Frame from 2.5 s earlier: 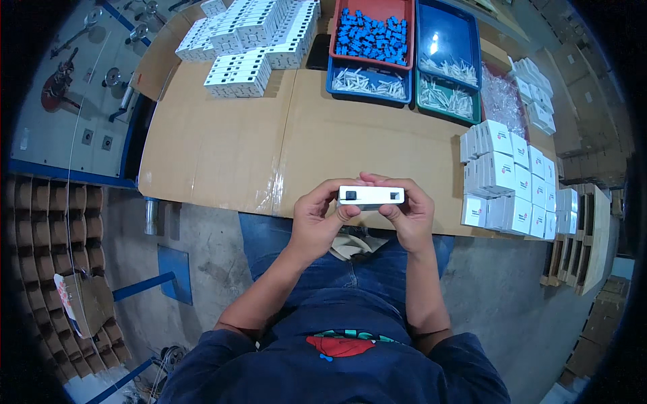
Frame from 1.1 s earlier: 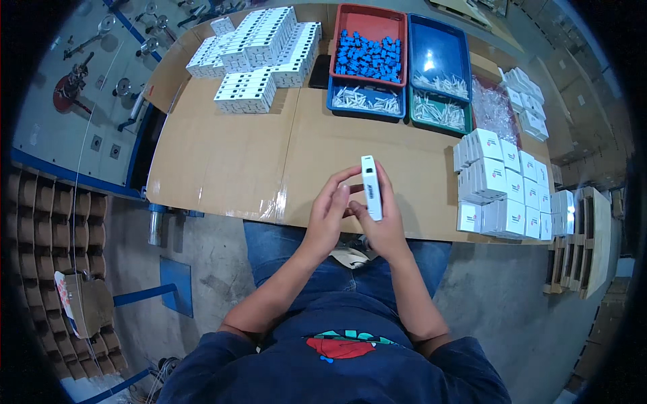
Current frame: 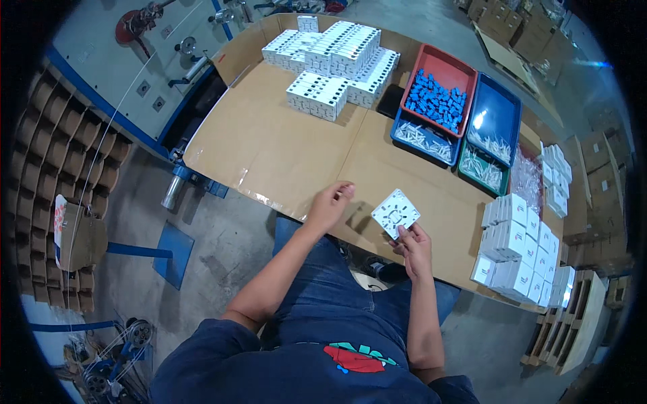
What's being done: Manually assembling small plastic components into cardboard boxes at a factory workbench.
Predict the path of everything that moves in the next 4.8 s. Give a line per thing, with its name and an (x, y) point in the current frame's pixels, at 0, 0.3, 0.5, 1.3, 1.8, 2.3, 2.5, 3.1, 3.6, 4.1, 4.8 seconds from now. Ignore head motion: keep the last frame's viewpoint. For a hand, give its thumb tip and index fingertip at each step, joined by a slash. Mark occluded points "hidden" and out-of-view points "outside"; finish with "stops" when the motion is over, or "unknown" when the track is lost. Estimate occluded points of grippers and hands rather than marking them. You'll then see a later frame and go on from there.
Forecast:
white square plastic box with ports: (395, 213) (398, 182) (384, 144) (340, 70) stops
white square plastic box with ports: (483, 270) (483, 270) (483, 270) (483, 270) (483, 270) (483, 270) (483, 270) (483, 270) (483, 270) (482, 269) (461, 257)
left hand: (352, 191)/(351, 187) (325, 188)/(320, 177) (327, 191)/(321, 180) (327, 195)/(322, 185) (326, 196)/(322, 186) (326, 196)/(323, 186) (325, 196)/(322, 186) (318, 194)/(316, 186) (326, 196)/(325, 187) (394, 252)/(400, 242) (411, 244)/(414, 239)
right hand: (400, 227)/(398, 221) (403, 197)/(405, 191) (391, 158)/(394, 155) (347, 80)/(355, 78) (346, 80)/(355, 78) (351, 82)/(358, 81) (363, 114)/(366, 112) (419, 217)/(418, 215) (447, 245)/(449, 239) (458, 284)/(471, 275) (452, 270)/(464, 257)

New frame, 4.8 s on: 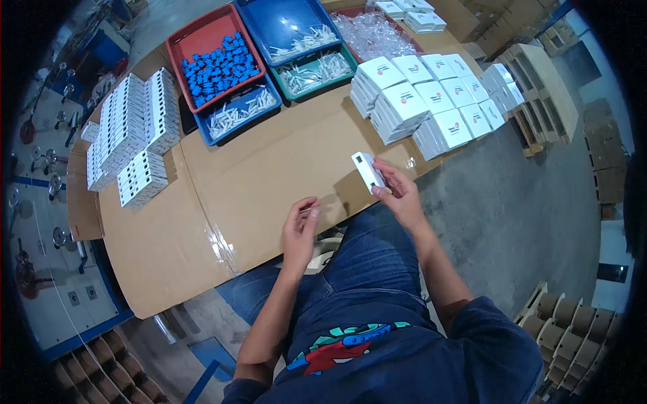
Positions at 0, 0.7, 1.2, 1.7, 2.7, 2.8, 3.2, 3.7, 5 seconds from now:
white square plastic box with ports: (369, 173) (315, 205) (288, 216) (289, 216) (294, 219) (295, 219) (292, 224) (291, 215) (285, 223)
left hand: (312, 209)/(313, 199) (314, 208)/(296, 175) (272, 201)/(299, 195) (283, 206)/(294, 196) (289, 214)/(296, 197) (292, 215)/(296, 196) (301, 220)/(280, 196) (311, 246)/(262, 189) (279, 220)/(300, 202)
right hand: (373, 192)/(374, 166) (318, 214)/(310, 174) (292, 242)/(279, 190) (298, 250)/(279, 196) (309, 244)/(286, 205) (312, 243)/(286, 206) (317, 244)/(284, 187) (303, 256)/(276, 198) (302, 254)/(276, 210)

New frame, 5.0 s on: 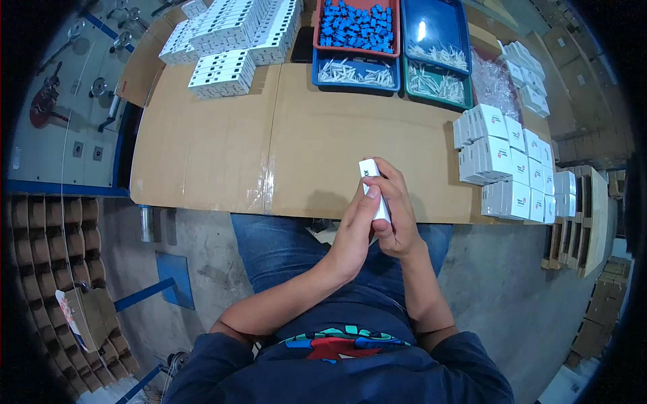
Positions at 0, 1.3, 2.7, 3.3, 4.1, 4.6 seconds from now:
white square plastic box with ports: (375, 191) (360, 196) (366, 190) (377, 192) (373, 193) (370, 192)
left hand: (368, 185)/(388, 182) (314, 161)/(372, 168) (372, 195)/(351, 158) (356, 186)/(361, 163) (364, 183)/(384, 185) (359, 183)/(379, 183)
right hand: (379, 227)/(368, 175) (352, 237)/(359, 174) (375, 224)/(374, 175) (365, 234)/(373, 169) (375, 224)/(366, 176) (376, 217)/(364, 173)

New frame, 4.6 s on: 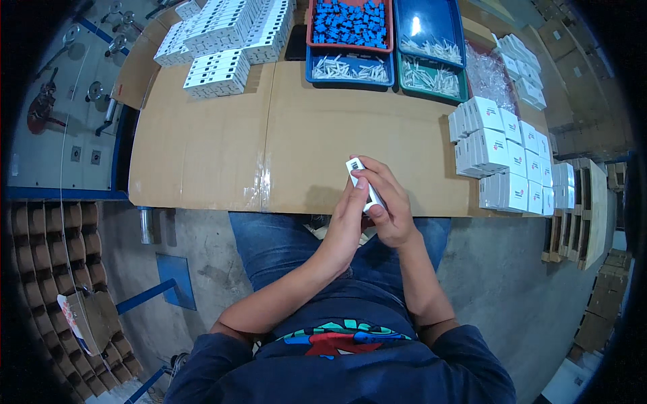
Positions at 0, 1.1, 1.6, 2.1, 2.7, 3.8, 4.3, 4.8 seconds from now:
white square plastic box with ports: (365, 186) (352, 182) (347, 177) (350, 185) (358, 185) (354, 181) (352, 182) (355, 195)
left hand: (354, 177)/(374, 177) (328, 162)/(357, 161) (309, 160)/(350, 158) (336, 168)/(356, 165) (348, 177)/(367, 177) (360, 197)/(338, 149) (312, 171)/(354, 165) (321, 166)/(369, 174)
right hand: (370, 210)/(358, 167) (347, 201)/(353, 152) (350, 208)/(353, 169) (343, 220)/(353, 158) (364, 216)/(352, 166) (361, 215)/(359, 160) (349, 219)/(355, 165) (344, 235)/(350, 169)

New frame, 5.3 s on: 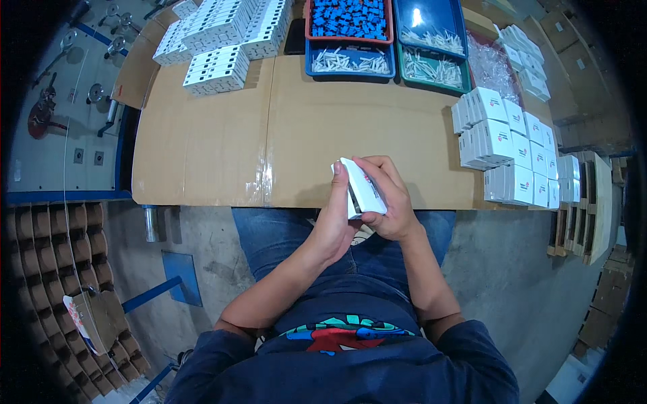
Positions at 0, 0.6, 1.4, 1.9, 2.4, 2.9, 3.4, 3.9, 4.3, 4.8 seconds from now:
white square plastic box with ports: (360, 188) (357, 180) (363, 181) (364, 181) (354, 183) (365, 189) (366, 189) (364, 176) (373, 180) (372, 181)
left hand: (332, 161)/(373, 170) (356, 175)/(351, 153) (352, 169)/(359, 152) (356, 174)/(353, 154) (334, 163)/(363, 167) (350, 177)/(376, 180) (352, 177)/(375, 179) (373, 190)/(341, 144) (368, 189)/(361, 152) (361, 171)/(375, 164)
right hand: (355, 224)/(357, 159) (360, 218)/(367, 146) (352, 212)/(354, 164) (364, 211)/(355, 163) (355, 227)/(357, 157) (359, 232)/(366, 160) (373, 229)/(366, 158) (381, 199)/(367, 148) (377, 195)/(371, 154) (374, 207)/(364, 157)

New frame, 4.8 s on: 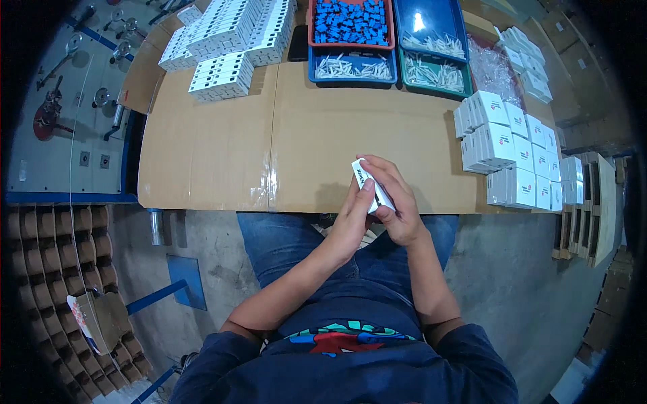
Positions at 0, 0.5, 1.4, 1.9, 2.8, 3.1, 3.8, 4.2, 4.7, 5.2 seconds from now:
white square plastic box with ports: (373, 186) (370, 185) (369, 186) (370, 190) (362, 183) (371, 179) (374, 185) (378, 188) (371, 181) (357, 190)
left hand: (363, 176)/(377, 169) (361, 178)/(371, 167) (356, 173)/(376, 174) (358, 178)/(379, 184) (378, 203)/(340, 155) (383, 211)/(349, 150) (372, 185)/(366, 160) (376, 189)/(371, 165) (370, 185)/(367, 166) (334, 166)/(372, 172)
right hand: (375, 212)/(365, 162) (383, 203)/(363, 162) (361, 226)/(370, 155) (381, 222)/(372, 161) (391, 188)/(390, 174) (372, 205)/(370, 158) (371, 223)/(371, 158) (386, 218)/(374, 161) (376, 212)/(367, 155) (353, 228)/(358, 164)

